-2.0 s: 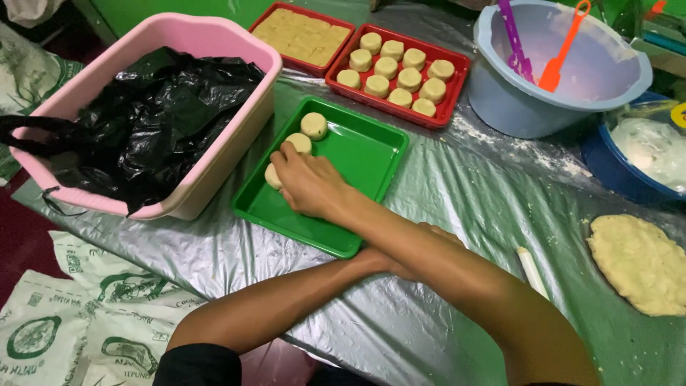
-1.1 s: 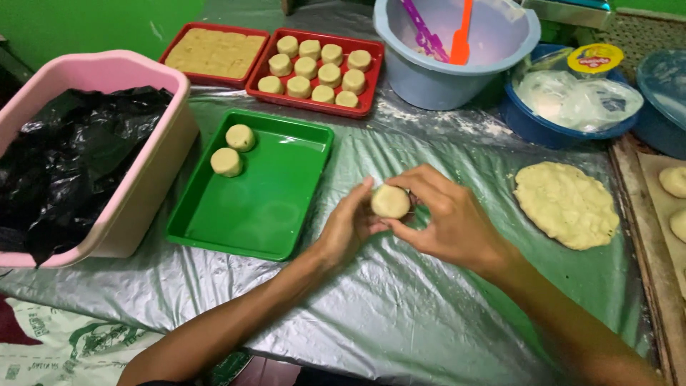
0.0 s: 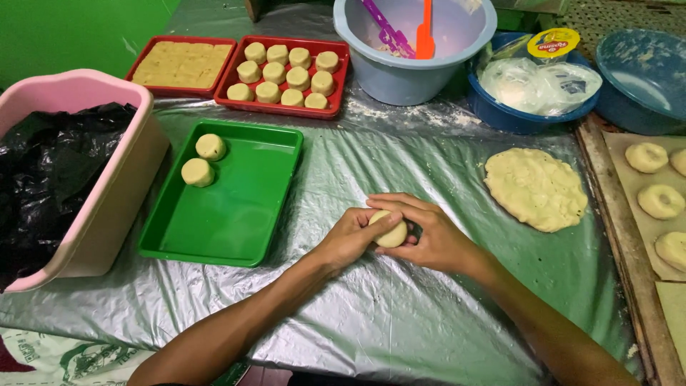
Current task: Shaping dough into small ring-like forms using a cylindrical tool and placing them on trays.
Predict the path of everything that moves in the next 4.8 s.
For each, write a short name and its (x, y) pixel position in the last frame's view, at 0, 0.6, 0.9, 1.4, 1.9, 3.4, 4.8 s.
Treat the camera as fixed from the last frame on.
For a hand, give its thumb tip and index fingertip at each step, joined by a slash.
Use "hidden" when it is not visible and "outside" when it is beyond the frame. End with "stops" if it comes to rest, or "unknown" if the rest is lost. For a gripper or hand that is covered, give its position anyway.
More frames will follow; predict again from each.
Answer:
round dough piece: (388, 228) (389, 224) (394, 222) (399, 200) (412, 213) hidden hidden
white cylindrical tube tool: (440, 227) (440, 227) (440, 227) (440, 227) (454, 203) (419, 202) (422, 210)
left hand: (405, 216)/(406, 229) (406, 237)/(400, 231) (401, 229)/(399, 210) (416, 225)/(408, 184) (421, 234)/(412, 200) (425, 212)/(419, 206) (427, 223)/(425, 207)
right hand: (377, 249)/(369, 206) (379, 245)/(374, 204) (380, 243)/(379, 201) (438, 212)/(445, 203) (449, 202)/(448, 184) (542, 179)/(540, 190) (528, 179)/(548, 182)

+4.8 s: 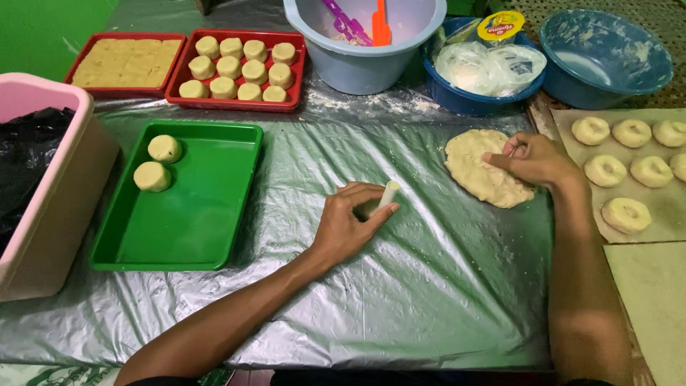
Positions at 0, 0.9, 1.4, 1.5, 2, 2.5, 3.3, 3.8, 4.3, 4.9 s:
white cylindrical tube tool: (387, 197) (367, 173) (385, 190) (386, 191) (383, 194) (381, 194) stops
left hand: (393, 210)/(390, 195) (376, 183)/(372, 166) (388, 213)/(381, 176) (387, 223)/(378, 177) (386, 224)/(379, 192) (384, 205)/(381, 185) (380, 204)/(377, 196) (381, 205)/(381, 195) stops
right hand: (489, 161)/(507, 162) (444, 143)/(447, 135) (382, 187)/(379, 169) (383, 186)/(382, 169) (381, 194)/(377, 182) (379, 195)/(376, 184) (379, 198)/(377, 188) (378, 196)/(376, 186) (377, 193)/(377, 186) (374, 192)/(374, 185)

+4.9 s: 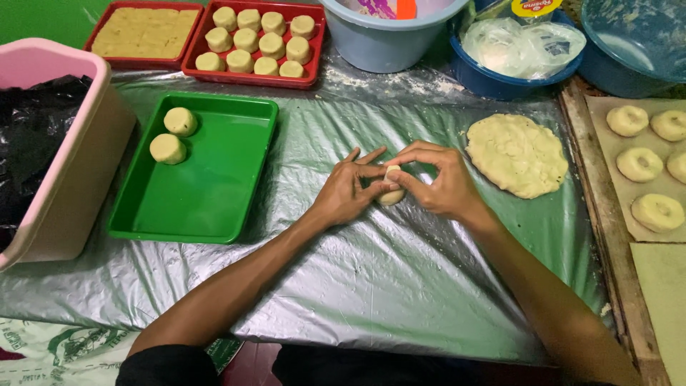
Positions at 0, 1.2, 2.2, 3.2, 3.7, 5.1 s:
white cylindrical tube tool: (391, 176) (393, 172) (390, 175) (393, 173) (392, 173) (422, 195)
left hand: (393, 188)/(399, 175) (396, 208)/(391, 156) (395, 209)/(390, 159) (396, 210)/(390, 157) (396, 209)/(390, 158) (398, 213)/(387, 168)
right hand: (389, 174)/(389, 167) (386, 180)/(391, 163) (387, 180)/(380, 160) (380, 183)/(390, 164) (382, 177)/(383, 161) (405, 174)/(408, 169)

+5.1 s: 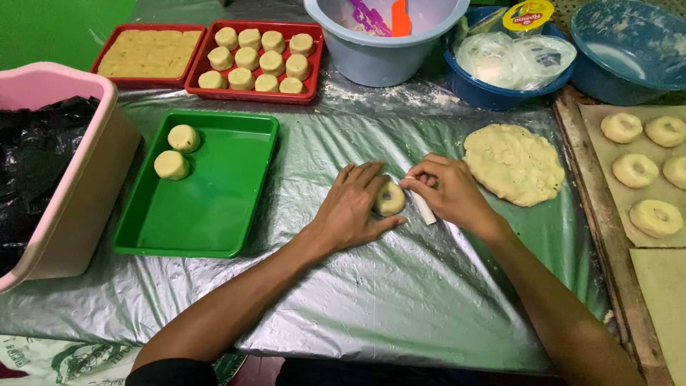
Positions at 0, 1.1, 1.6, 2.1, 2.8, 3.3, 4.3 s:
round dough piece: (388, 198) (389, 200) (384, 199) (389, 199) (574, 185) outside outside
left hand: (399, 222)/(388, 179) (399, 224)/(390, 181) (397, 222)/(385, 183) (390, 195)/(389, 170) (544, 174)/(530, 136) (642, 280)/(655, 257) (638, 282)/(626, 256)
right hand: (405, 185)/(408, 180) (502, 157)/(497, 150) (500, 155)/(507, 148) (505, 124)/(512, 126) (569, 182)/(567, 165) outside (685, 242)/outside

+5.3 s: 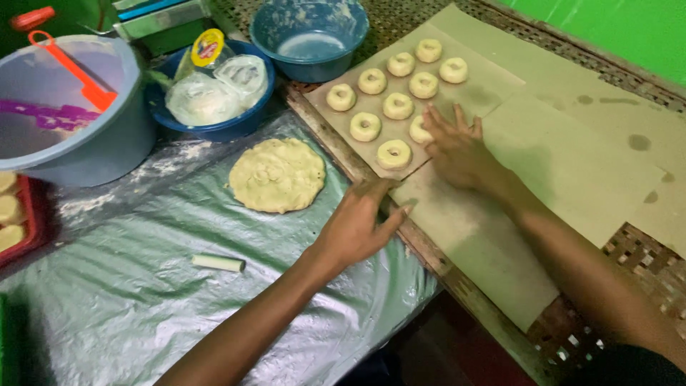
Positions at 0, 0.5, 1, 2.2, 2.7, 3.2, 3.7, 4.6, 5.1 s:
round dough piece: (423, 130) (397, 139) hidden hidden hidden hidden hidden hidden hidden
round dough piece: outside outside outside outside outside (128, 301) (159, 280) (191, 283) (185, 286)
white cylindrical tube tool: (219, 263) (219, 263) (219, 263) (219, 263) (219, 263) (219, 263) (219, 263) (162, 245) (150, 284)
left hand: (402, 213)/(397, 189) (254, 338)/(259, 326) (160, 381)/(163, 372) (185, 350)/(194, 336) (119, 339)/(156, 324) (137, 290)/(154, 281) (162, 275)/(168, 270) (204, 296)/(183, 268) (202, 297)/(178, 272)
right hand: (432, 145)/(423, 117) (333, 176)/(326, 170) (70, 361)/(91, 352) outside outside (122, 329)/(68, 297) (192, 257)/(186, 248) (159, 242)/(149, 217) (153, 281)/(133, 268)

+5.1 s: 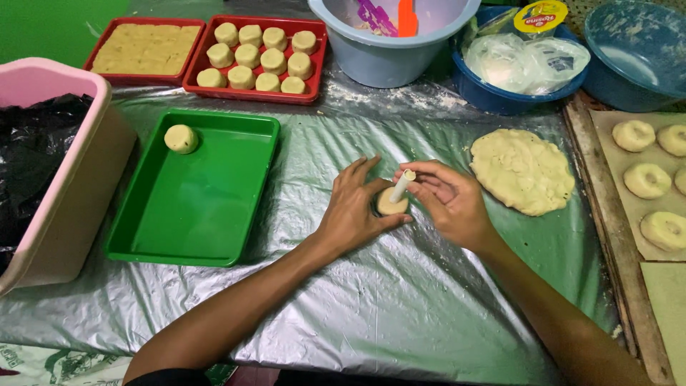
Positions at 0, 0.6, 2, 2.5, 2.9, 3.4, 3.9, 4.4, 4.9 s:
left hand: (406, 221)/(395, 188) (403, 202)/(396, 189) (396, 202)/(398, 188) (397, 203)/(400, 188) (396, 206)/(398, 190) (397, 211)/(396, 189) (393, 231)/(396, 165) stops
right hand: (408, 185)/(400, 165) (399, 187)/(397, 173) (390, 192)/(390, 179) (394, 194)/(393, 183) (395, 198)/(395, 184) (395, 197)/(393, 185) (389, 200)/(396, 189) stops

